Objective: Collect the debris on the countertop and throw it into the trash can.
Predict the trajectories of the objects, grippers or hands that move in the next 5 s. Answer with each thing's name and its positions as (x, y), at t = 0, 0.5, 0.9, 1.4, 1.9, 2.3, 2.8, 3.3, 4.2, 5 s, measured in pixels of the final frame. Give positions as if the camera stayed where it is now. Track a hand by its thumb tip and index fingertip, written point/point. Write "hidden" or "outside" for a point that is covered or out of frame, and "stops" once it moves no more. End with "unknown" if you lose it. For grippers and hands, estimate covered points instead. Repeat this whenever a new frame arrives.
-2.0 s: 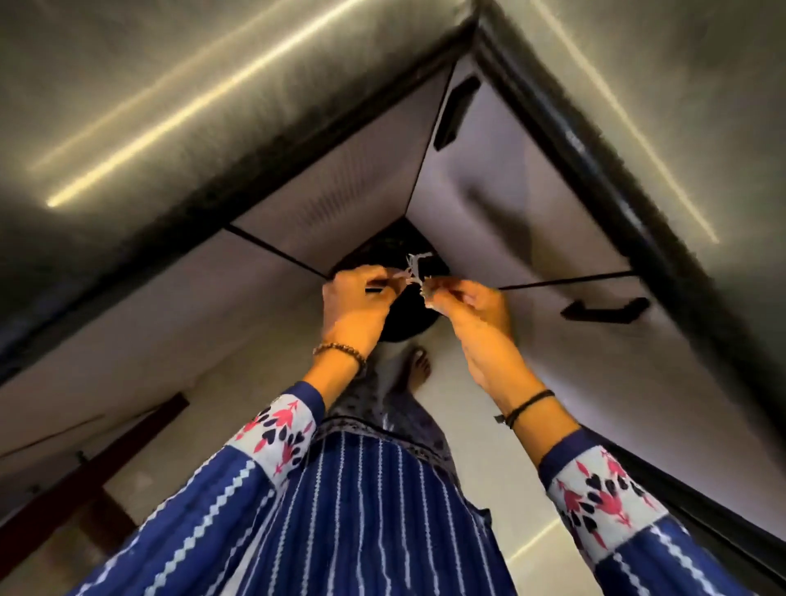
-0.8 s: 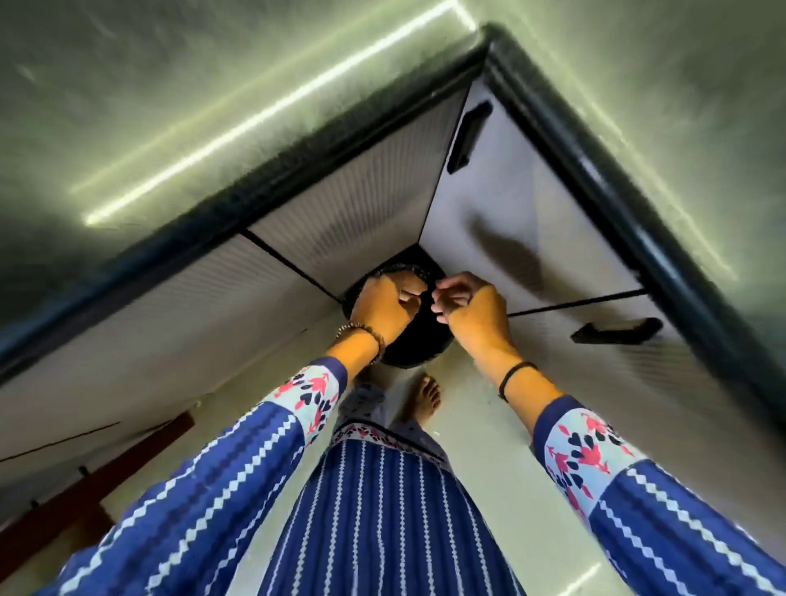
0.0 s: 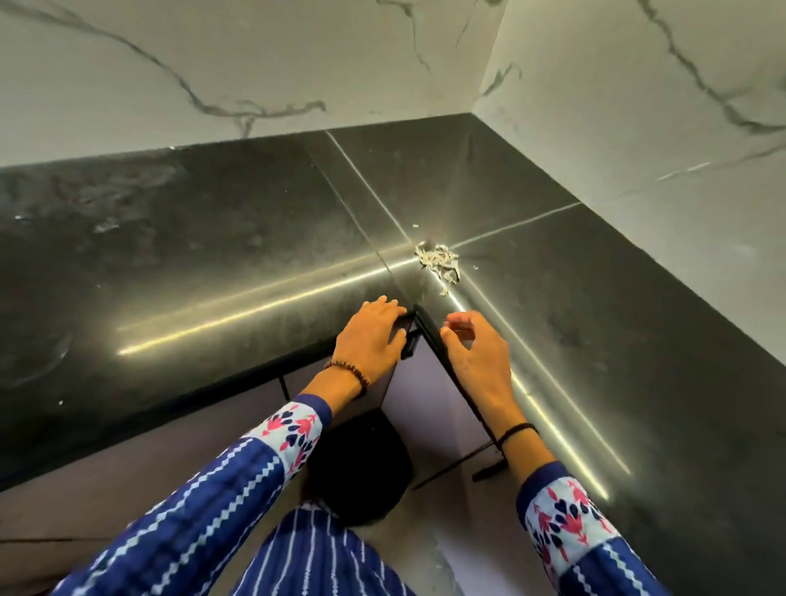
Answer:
white debris scraps: (438, 262) (438, 262) (438, 262) (431, 262) (433, 270) (440, 273) (440, 267) (464, 259) (391, 442) hidden
left hand: (402, 329)/(404, 305) (406, 288)/(398, 258) (425, 267)/(411, 221) (428, 266)/(433, 229) (422, 271)/(433, 231) (426, 264)/(438, 251) (425, 255)/(429, 256) (442, 246)/(440, 244) (380, 440)/(382, 437) (360, 464)/(366, 461)
right hand: (445, 328)/(448, 319) (433, 291)/(473, 278) (432, 260)/(475, 248) (425, 259)/(434, 232) (423, 279)/(451, 258) (424, 270)/(438, 254) (441, 259)/(439, 264) (458, 256)/(458, 256) (387, 447)/(386, 439) (386, 475)/(391, 475)

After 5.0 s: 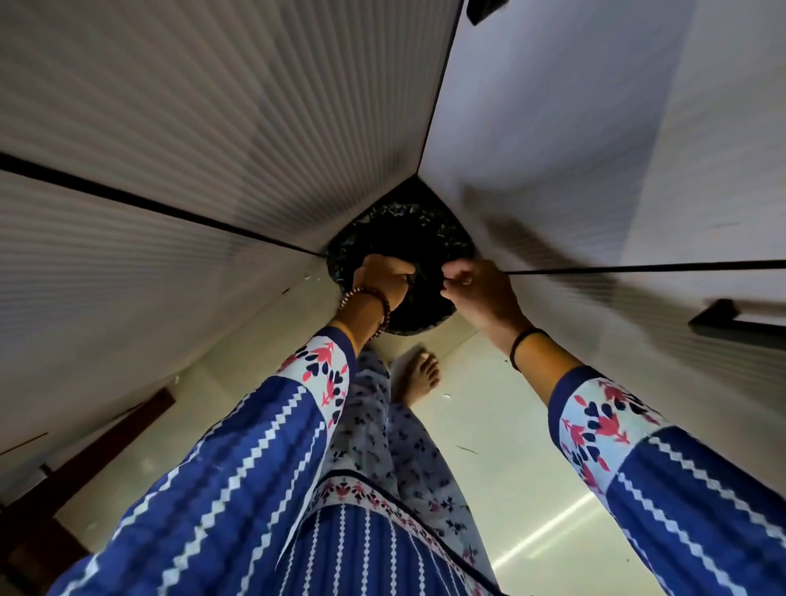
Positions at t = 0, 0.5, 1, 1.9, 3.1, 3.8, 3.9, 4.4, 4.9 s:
left hand: (401, 280)/(411, 272) (427, 265)/(450, 258) unknown
right hand: (449, 292)/(455, 287) (463, 276)/(459, 255) unknown

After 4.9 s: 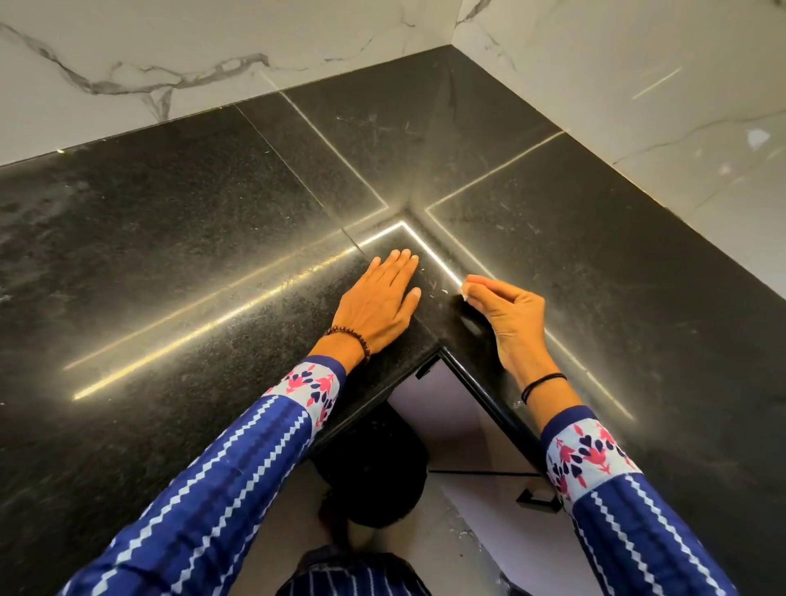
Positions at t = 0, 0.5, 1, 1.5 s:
small white debris bits: (464, 294) (458, 306) (423, 450) (402, 479)
left hand: (414, 288)/(410, 253) (450, 331)/(457, 297) (414, 479)/(422, 454) (375, 490)/(381, 471)
right hand: (465, 290)/(468, 282) (462, 309)/(463, 299) (428, 452)/(430, 441) (411, 482)/(407, 484)

